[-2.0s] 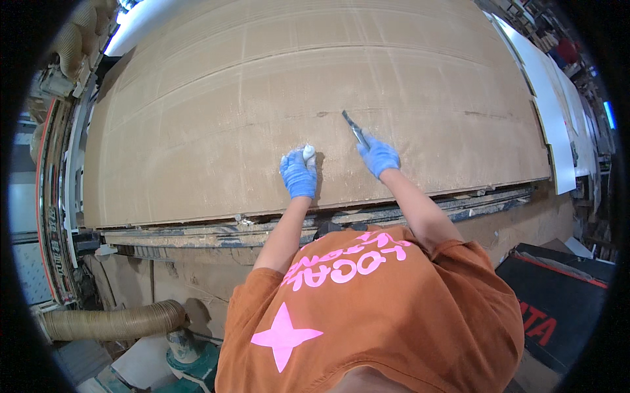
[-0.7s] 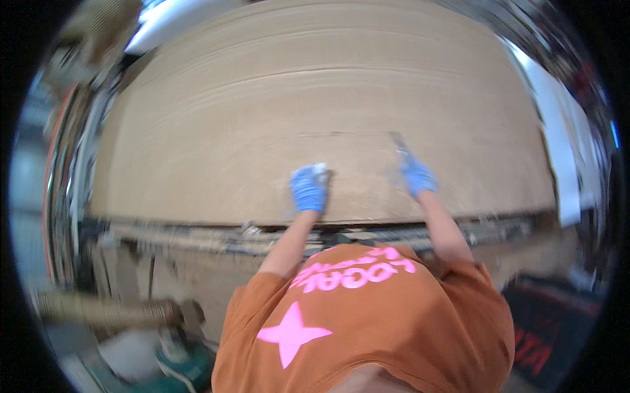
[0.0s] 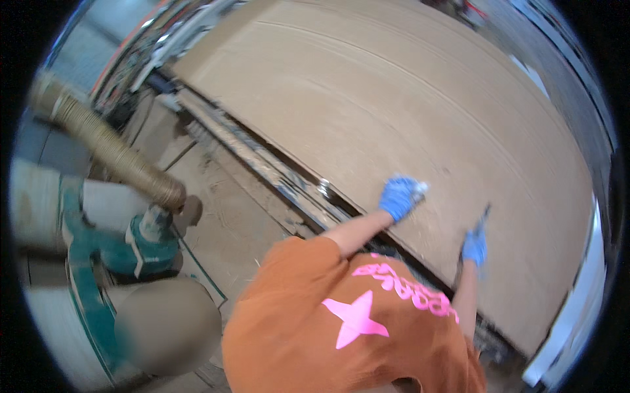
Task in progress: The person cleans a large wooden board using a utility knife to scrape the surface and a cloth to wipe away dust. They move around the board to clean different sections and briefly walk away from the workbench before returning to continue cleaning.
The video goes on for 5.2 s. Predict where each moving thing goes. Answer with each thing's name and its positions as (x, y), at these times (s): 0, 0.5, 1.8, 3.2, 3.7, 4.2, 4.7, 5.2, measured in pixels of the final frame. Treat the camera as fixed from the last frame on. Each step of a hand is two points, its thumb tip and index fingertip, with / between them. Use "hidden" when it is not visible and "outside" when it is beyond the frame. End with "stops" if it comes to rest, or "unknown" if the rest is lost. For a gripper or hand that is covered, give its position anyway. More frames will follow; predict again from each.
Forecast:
utility knife: (480, 224) (483, 221) (429, 167) (554, 271) (559, 250) stops
small white glue bottle: (420, 188) (413, 187) (351, 153) (500, 208) (516, 198) stops
left hand: (422, 197)/(417, 189) (413, 193)/(415, 184) (356, 158)/(354, 151) (501, 213)/(499, 203) (517, 203)/(515, 195) (522, 205)/(521, 200) stops
right hand: (470, 233)/(481, 221) (471, 232)/(483, 223) (424, 186)/(432, 163) (549, 275)/(552, 275) (555, 256)/(559, 254) stops

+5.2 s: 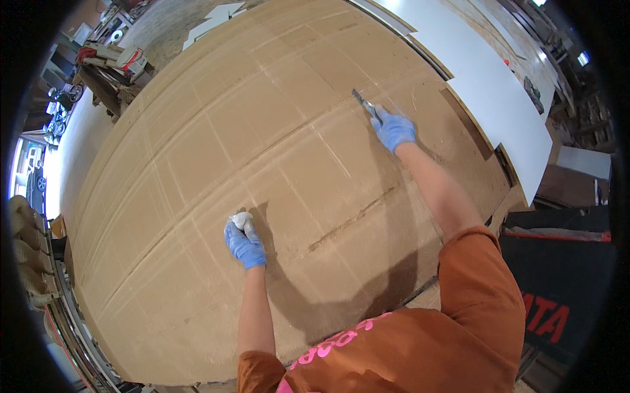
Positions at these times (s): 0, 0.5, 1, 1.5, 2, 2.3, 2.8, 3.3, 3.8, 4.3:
utility knife: (369, 107) (389, 88) (394, 91) (423, 82) (348, 193) (393, 243) (388, 325) (435, 312) (384, 319) (283, 344)
small white glue bottle: (241, 220) (241, 217) (241, 220) (242, 220) (238, 221) (276, 305) (321, 337) (403, 325) (352, 358) outside
left hand: (246, 220)/(242, 217) (247, 218)/(243, 214) (245, 219)/(242, 215) (248, 219)/(247, 216) (238, 225)/(237, 218) (279, 307)/(276, 297) (325, 340)/(325, 334) (409, 330)/(404, 322) (361, 360)/(351, 355) outside
right hand: (374, 114)/(381, 108) (390, 97)/(397, 93) (398, 99)/(405, 97) (422, 87)/(430, 82) (358, 203)/(359, 184) (395, 260)/(400, 237) (388, 339)/(395, 318) (432, 324)/(434, 316) (391, 328)/(395, 321) (300, 352)/(292, 340)

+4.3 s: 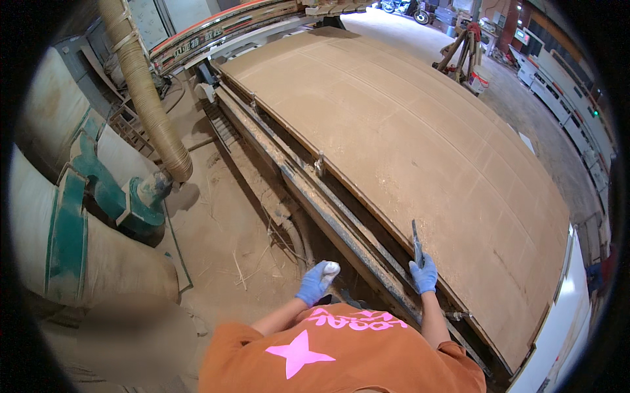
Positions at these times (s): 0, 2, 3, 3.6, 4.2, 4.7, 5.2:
utility knife: (417, 248) outside outside hidden hidden hidden hidden
small white glue bottle: (331, 269) outside hidden hidden hidden hidden hidden
left hand: (336, 273)/(333, 268) outside unknown
right hand: (411, 263)/(421, 254) outside outside unknown

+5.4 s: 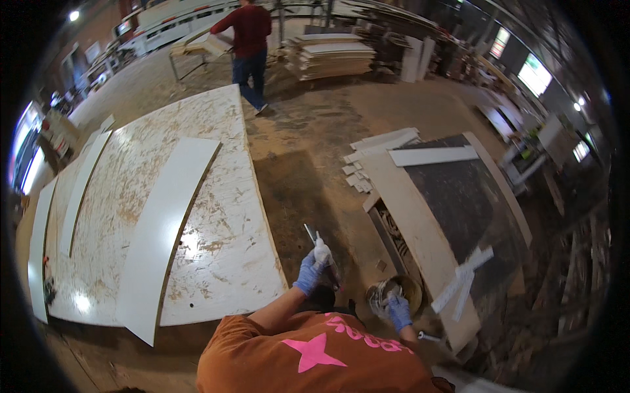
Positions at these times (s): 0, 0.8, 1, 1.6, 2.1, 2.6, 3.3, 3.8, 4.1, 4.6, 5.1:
utility knife: (323, 255) (299, 123) (284, 98) (244, 73) (218, 69) (171, 85) (119, 105) (88, 127) (80, 138) (75, 151) (77, 170)
small white glue bottle: (321, 253) (297, 123) (282, 98) (244, 73) (217, 69) (171, 85) (120, 105) (89, 127) (81, 138) (76, 149) (77, 167)
left hand: (326, 254)/(328, 250) (302, 121)/(301, 123) (284, 95)/(284, 99) (246, 72)/(246, 74) (219, 67)/(218, 70) (172, 82)/(171, 85) (120, 103)/(121, 105) (89, 125)/(90, 127) (81, 135)/(81, 138) (76, 147)/(76, 150) (78, 165)/(77, 168)
right hand: (387, 296)/(385, 301) (363, 158)/(363, 164) (336, 121)/(339, 125) (295, 96)/(298, 100) (262, 77)/(264, 78) (203, 86)/(206, 88) (158, 99)/(161, 99) (123, 119)/(124, 120) (123, 119)/(124, 119) (90, 142)/(91, 143) (83, 170)/(84, 171)

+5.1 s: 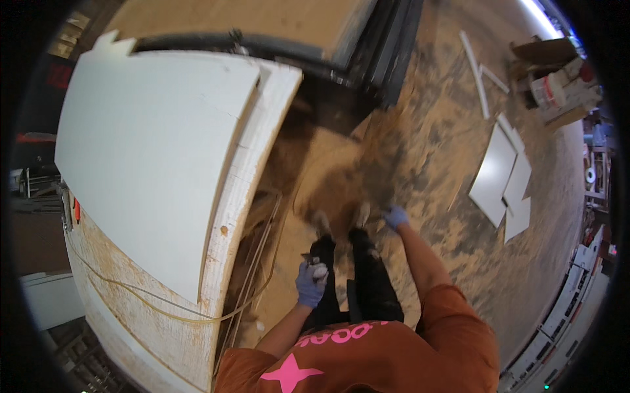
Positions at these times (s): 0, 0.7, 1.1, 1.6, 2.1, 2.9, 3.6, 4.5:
utility knife: (312, 264) (306, 250) (294, 283) (322, 234) (423, 136) (485, 1) outside outside
small white glue bottle: (319, 271) (306, 252) (297, 288) (326, 241) (423, 150) (490, 8) outside outside
handful of sawdust: hidden hidden (317, 149) (343, 169) (489, 189) (539, 97) (509, 6) outside
left hand: (327, 272)/(321, 265) (316, 254)/(313, 250) (301, 284)/(299, 278) (331, 240)/(329, 237) (431, 154)/(425, 145) (495, 13)/(489, 6) outside outside
right hand: (383, 213)/(388, 208) (328, 149)/(329, 145) (307, 155)/(315, 146) (342, 161)/(338, 162) (497, 177)/(493, 181) (542, 91)/(542, 94) (510, 2)/(509, 2) outside

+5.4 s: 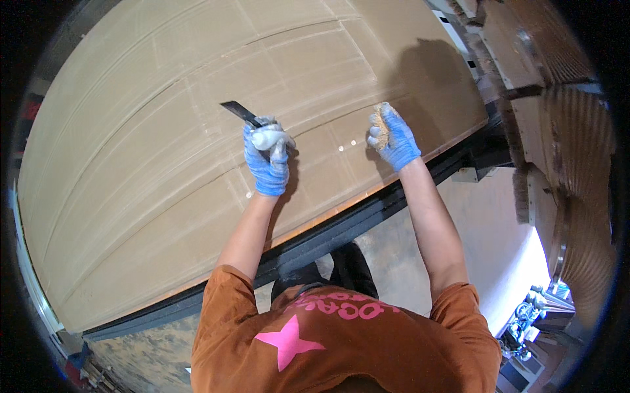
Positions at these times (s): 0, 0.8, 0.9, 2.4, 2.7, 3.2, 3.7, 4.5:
utility knife: (256, 122) (250, 119) (250, 120) (243, 127) stops
small white glue bottle: (266, 138) (259, 139) (259, 141) (250, 148) stops
handful of sawdust: (381, 128) (368, 122) (365, 120) (336, 132) (343, 120) (341, 137) (330, 134) (344, 136)
left hand: (284, 138)/(273, 127) (274, 134)/(278, 129) (272, 134)/(279, 132) (262, 138)/(273, 141) (264, 137)/(273, 143) (263, 135)/(270, 140) (262, 137)/(271, 142) (260, 140)/(272, 139)
right hand: (384, 107)/(380, 111) (415, 88)/(418, 80) (404, 88)/(406, 80) (363, 122)/(382, 95) (324, 184)/(313, 142) (399, 120)/(413, 97) (348, 136)/(360, 99) (407, 112)/(420, 93)

